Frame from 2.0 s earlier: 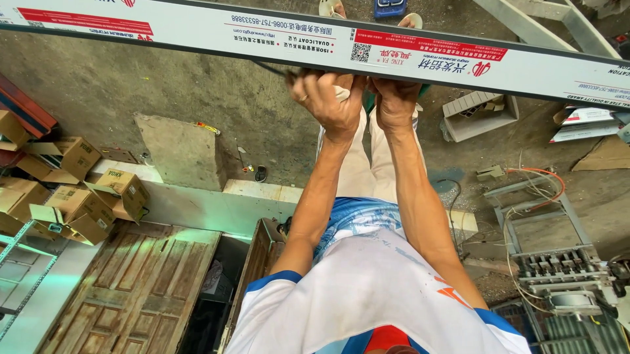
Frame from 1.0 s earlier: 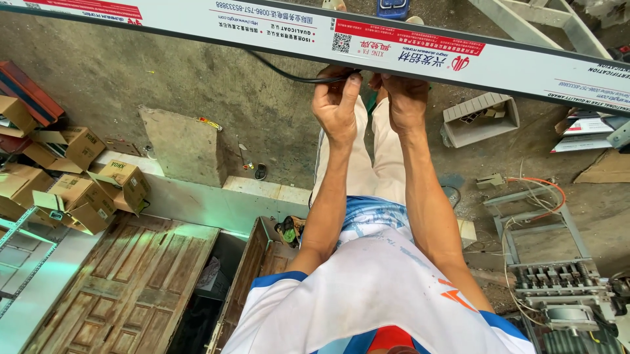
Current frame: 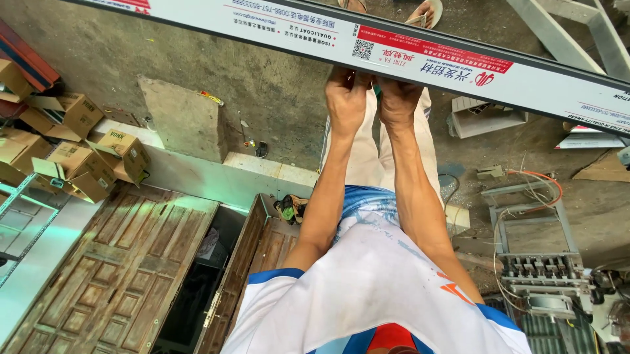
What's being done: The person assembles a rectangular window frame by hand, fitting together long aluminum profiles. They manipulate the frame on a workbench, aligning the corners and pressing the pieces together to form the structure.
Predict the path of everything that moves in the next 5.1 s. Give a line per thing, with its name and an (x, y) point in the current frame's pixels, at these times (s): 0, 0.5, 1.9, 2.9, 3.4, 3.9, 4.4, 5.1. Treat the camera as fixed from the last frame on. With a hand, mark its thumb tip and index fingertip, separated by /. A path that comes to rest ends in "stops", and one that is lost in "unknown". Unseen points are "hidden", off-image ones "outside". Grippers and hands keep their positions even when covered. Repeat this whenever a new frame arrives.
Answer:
black rubber seal strip: hidden hidden hidden (307, 49) (249, 69) (245, 50) (241, 46) (290, 49)
left hand: (365, 70)/(364, 65) (384, 66)/(384, 60) (391, 68)/(387, 74) (329, 67)/(323, 62) (324, 62)/(314, 61) (322, 58)/(305, 66) (320, 58)/(304, 60) (378, 62)/(381, 62)
right hand: (371, 71)/(384, 61) (401, 73)/(409, 59) (410, 69)/(410, 68) (362, 61)/(367, 54) (355, 58)/(365, 49) (339, 53)/(349, 48) (359, 62)/(374, 47) (399, 66)/(407, 60)

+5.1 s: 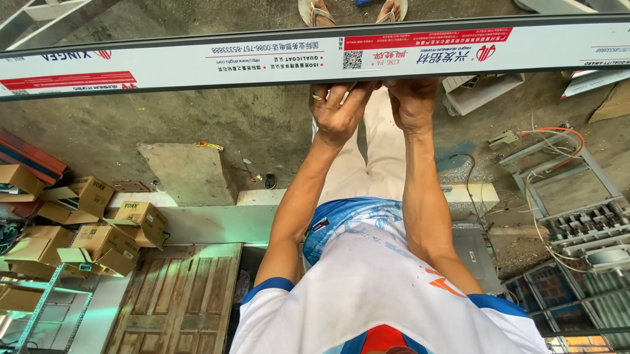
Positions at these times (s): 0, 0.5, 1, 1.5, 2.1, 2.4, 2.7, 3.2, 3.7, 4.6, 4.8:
black rubber seal strip: (277, 88) (313, 81) (294, 82) (276, 83) (220, 107) (217, 102) (217, 99) (219, 91) (191, 87) (182, 99) (177, 88)
left hand: (368, 77)/(371, 76) (370, 81)/(363, 78) (354, 90)/(350, 84) (305, 88)/(288, 91) (295, 87)/(287, 88) (295, 81)/(283, 92) (292, 78)/(275, 87) (288, 69)/(270, 78) (270, 70)/(261, 69) (258, 74)/(255, 76) (255, 76)/(255, 80)
right hand: (387, 72)/(395, 65) (377, 79)/(382, 80) (405, 72)/(401, 69) (330, 78)/(331, 75) (322, 71)/(327, 70) (319, 68)/(325, 69) (306, 72)/(310, 73) (284, 79)/(286, 75) (276, 73)/(276, 63) (272, 70)/(275, 83) (272, 67)/(271, 77)

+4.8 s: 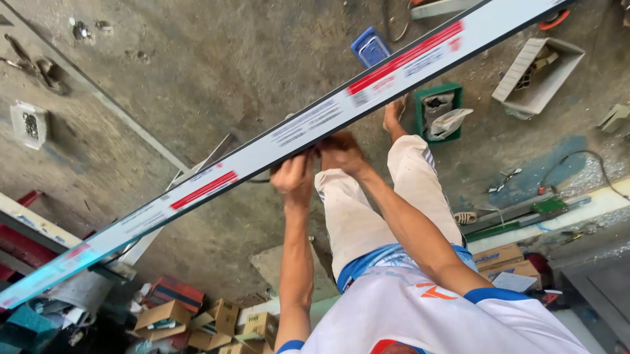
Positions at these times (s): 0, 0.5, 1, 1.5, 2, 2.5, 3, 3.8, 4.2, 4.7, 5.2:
black rubber seal strip: (262, 180) (249, 193) (292, 160) (261, 189) (282, 161) (293, 119) (279, 127) (279, 125) (268, 132) (260, 141) (245, 149)
left hand: (307, 151)/(308, 154) (303, 156)/(306, 157) (297, 160)/(296, 160) (259, 190)/(259, 185) (309, 114)/(317, 106) (297, 113)/(305, 95) (295, 110)/(302, 94) (286, 115)/(295, 95) (282, 118)/(291, 92) (272, 119)/(287, 96) (269, 126)/(280, 100)
right hand: (317, 142)/(320, 150) (319, 131)/(322, 149) (317, 141)/(312, 139) (304, 136)/(297, 143) (302, 131)/(295, 143) (297, 120)/(286, 131) (270, 129)/(263, 149) (273, 129)/(259, 144) (263, 139)/(254, 144) (252, 149)/(241, 155) (232, 156)/(227, 154)

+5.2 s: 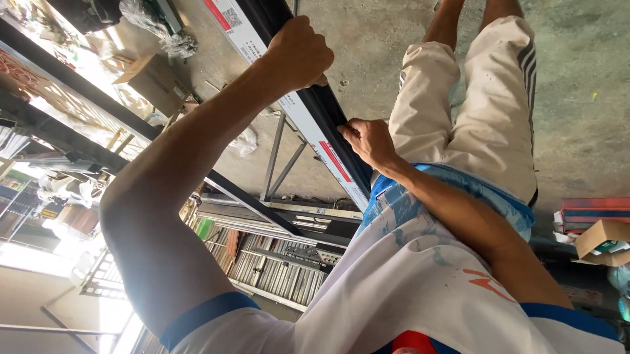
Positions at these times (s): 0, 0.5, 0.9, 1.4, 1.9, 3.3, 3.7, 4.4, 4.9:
black rubber seal strip: (338, 118) (341, 128) (341, 123) (347, 126) (342, 123) (375, 128) (370, 135) (370, 144) (369, 130)
left hand: (325, 87)/(300, 67) (328, 93)/(311, 66) (322, 83)/(308, 74) (333, 96)/(324, 80) (329, 104)/(319, 85) (389, 137)/(384, 132) (376, 157)/(385, 158) stops
right hand: (341, 129)/(342, 130) (346, 138)/(343, 131) (345, 137)/(344, 134) (347, 140)/(353, 146) (341, 142)/(346, 147) (343, 80)/(353, 83) (340, 71)/(352, 74) (339, 64)/(354, 62) (345, 75)/(357, 74)

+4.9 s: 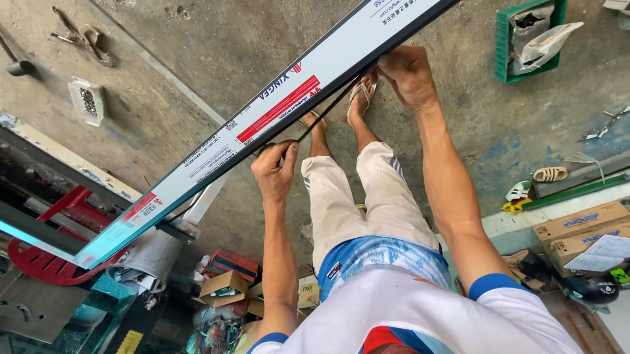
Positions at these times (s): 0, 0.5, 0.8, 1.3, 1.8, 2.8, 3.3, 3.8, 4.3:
black rubber seal strip: (320, 117) (282, 133) (277, 139) (271, 141) (275, 139) (247, 162) (248, 161) (247, 160) (254, 159)
left hand: (293, 145)/(294, 144) (285, 135)/(285, 140) (284, 136)/(282, 138) (278, 137)/(274, 138) (284, 126)/(279, 132) (282, 128)/(281, 128) (282, 134)/(277, 130) (279, 133)/(274, 132) (284, 136)/(279, 135)
right hand: (377, 63)/(372, 73) (374, 57)/(375, 79) (373, 56)/(368, 77) (387, 53)/(383, 56) (383, 58)/(384, 64) (376, 46)/(375, 57) (369, 60)/(371, 64) (360, 68)/(363, 64) (355, 71)/(358, 64)

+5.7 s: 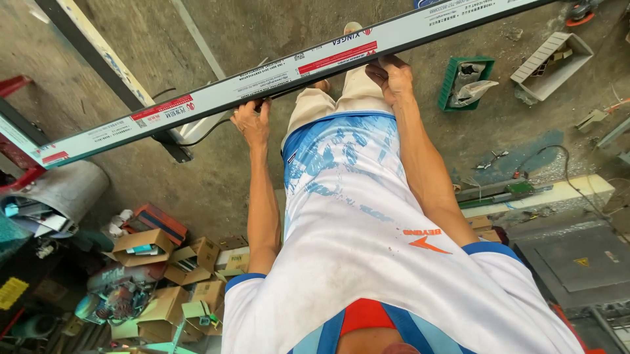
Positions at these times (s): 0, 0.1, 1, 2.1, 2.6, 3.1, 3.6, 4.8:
black rubber seal strip: (281, 94) (279, 95) (283, 94) (347, 75) (347, 72) (320, 88) (337, 73) (350, 71)
left hand: (267, 102)/(260, 109) (265, 101)/(259, 107) (259, 105)/(256, 109) (379, 68)/(379, 62) (381, 63)/(380, 59) (380, 60)/(378, 65) (373, 66)/(371, 67) (388, 54)/(388, 59)
right hand: (379, 56)/(377, 54) (382, 55)/(378, 53) (380, 54)/(370, 57) (385, 64)/(382, 69) (390, 59)/(383, 61) (383, 58)/(381, 58) (382, 53)/(379, 55) (400, 48)/(396, 53)

